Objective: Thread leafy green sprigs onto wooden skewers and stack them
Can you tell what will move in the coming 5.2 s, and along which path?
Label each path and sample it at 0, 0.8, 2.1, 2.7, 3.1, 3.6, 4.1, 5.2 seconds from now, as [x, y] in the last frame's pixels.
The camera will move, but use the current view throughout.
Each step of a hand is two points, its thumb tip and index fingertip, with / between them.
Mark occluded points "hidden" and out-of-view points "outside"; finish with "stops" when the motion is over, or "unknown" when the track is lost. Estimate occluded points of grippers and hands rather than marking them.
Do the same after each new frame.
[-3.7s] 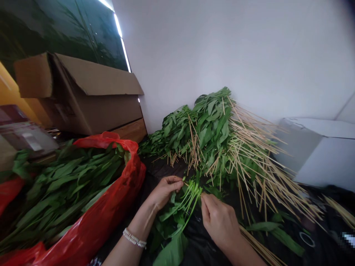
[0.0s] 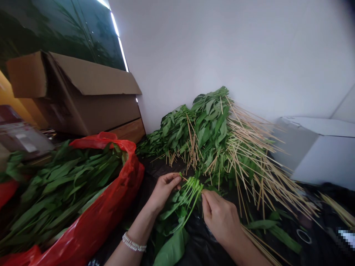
wooden skewer threaded with greens: [190, 192] [190, 194] [175, 217] [179, 207] [189, 192] [190, 190] [190, 191] [188, 193]
leafy green sprig: hidden hidden [187, 186] [178, 176] [177, 174] [180, 176] [181, 177] [181, 181]
left hand: [183, 178]/[184, 176] [184, 179]/[183, 183] [190, 186]/[189, 182] [181, 178]/[181, 172] [179, 174]/[180, 172] [182, 177]/[184, 176] [183, 178]/[185, 178] [187, 186]/[187, 183]
right hand: [206, 195]/[201, 196] [206, 197]/[201, 196] [191, 222]/[184, 214] [197, 210]/[190, 207] [205, 196]/[199, 195] [206, 195]/[200, 193] [206, 196]/[201, 195] [204, 199]/[198, 197]

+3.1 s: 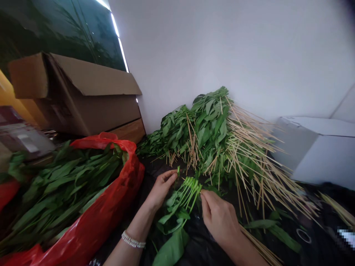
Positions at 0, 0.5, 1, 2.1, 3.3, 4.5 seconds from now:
wooden skewer threaded with greens: [189, 191] [190, 190] [190, 191] [188, 193] [186, 195] [171, 222]
leafy green sprig: [177, 174] [180, 176] [181, 177] [181, 181] [177, 183] hidden
left hand: [179, 174]/[180, 172] [182, 177]/[184, 176] [183, 178]/[185, 178] [187, 186]/[187, 183] [187, 188]/[187, 189] [185, 181]/[185, 178]
right hand: [205, 196]/[199, 195] [206, 195]/[200, 193] [206, 196]/[200, 195] [204, 198]/[198, 197] [204, 201]/[198, 205] [188, 231]/[180, 218]

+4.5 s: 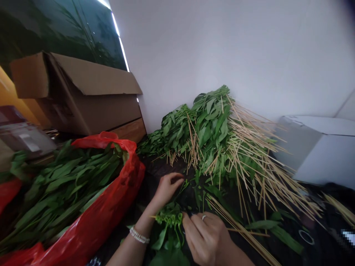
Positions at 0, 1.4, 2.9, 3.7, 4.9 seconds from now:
wooden skewer threaded with greens: [171, 222] [191, 192] stops
leafy green sprig: [183, 185] [177, 177] [178, 177] [179, 177] [176, 178]
left hand: [186, 180]/[185, 178] [178, 174]/[177, 173] [180, 176]/[179, 173] [180, 176]/[179, 173] [178, 173]/[175, 166]
right hand: [189, 231]/[180, 218] [206, 196]/[201, 198] stops

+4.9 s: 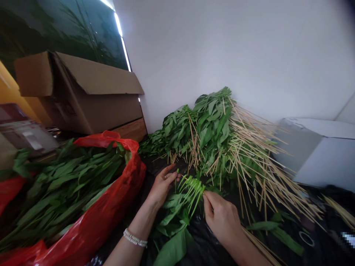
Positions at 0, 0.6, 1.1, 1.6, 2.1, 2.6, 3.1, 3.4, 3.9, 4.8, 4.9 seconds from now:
wooden skewer threaded with greens: [192, 191] [192, 191] [193, 191] [193, 191] [193, 191] [191, 192] [186, 187] [185, 165] [194, 140] [168, 104] [166, 100]
left hand: [179, 173]/[177, 166] [182, 177]/[182, 173] [184, 177]/[184, 174] [184, 177]/[182, 173] [181, 173]/[183, 171] [184, 178]/[183, 179] [183, 177]/[182, 181] [179, 175]/[175, 163] [174, 173]/[170, 164] [171, 174]/[169, 163] [171, 174]/[169, 162]
right hand: [208, 197]/[202, 198] [207, 196]/[203, 199] [208, 197]/[202, 199] [208, 197]/[203, 200] [208, 197]/[203, 201] [207, 198]/[204, 206] [206, 196]/[201, 194] [221, 184]/[216, 182] [233, 166]/[228, 162] [200, 118]/[195, 114] [195, 112]/[191, 108]

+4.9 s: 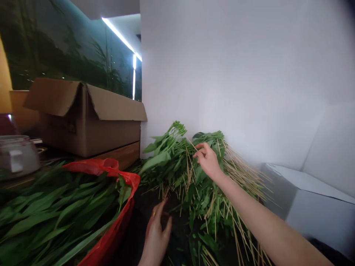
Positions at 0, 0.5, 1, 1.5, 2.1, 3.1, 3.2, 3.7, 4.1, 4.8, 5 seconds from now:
wooden skewer threaded with greens: [174, 137] [181, 146] stops
left hand: [168, 216]/[167, 200] [169, 217]/[173, 204] [168, 206]/[169, 202] [156, 257]/[161, 253] outside unknown
right hand: [199, 152]/[195, 148] [185, 162]/[188, 158] [215, 219]/[214, 225] outside outside unknown

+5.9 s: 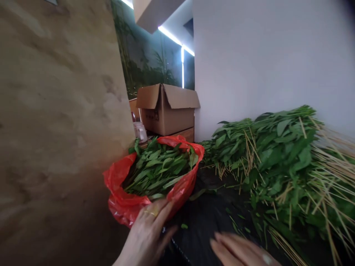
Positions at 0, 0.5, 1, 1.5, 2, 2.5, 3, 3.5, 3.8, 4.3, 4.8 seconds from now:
red plastic bag: [136, 208] [154, 218] [155, 219] [149, 220] [145, 219] [143, 219] [140, 219] [142, 218] [141, 219] [141, 216] [137, 230]
bunch of leafy greens: [158, 168] [158, 168] [158, 168] [159, 169] [156, 171] [158, 171] [158, 171] [156, 165] [158, 169] [145, 160] [169, 159]
left hand: [173, 231]/[179, 209] [156, 192]/[161, 188] [156, 199]/[161, 172] [153, 193]/[160, 168] [139, 189]/[134, 174] [138, 192]/[142, 169] [136, 193]/[144, 167] [142, 177]/[138, 166] [139, 190]/[143, 168] [137, 158]/[140, 152] [168, 177]/[165, 157]

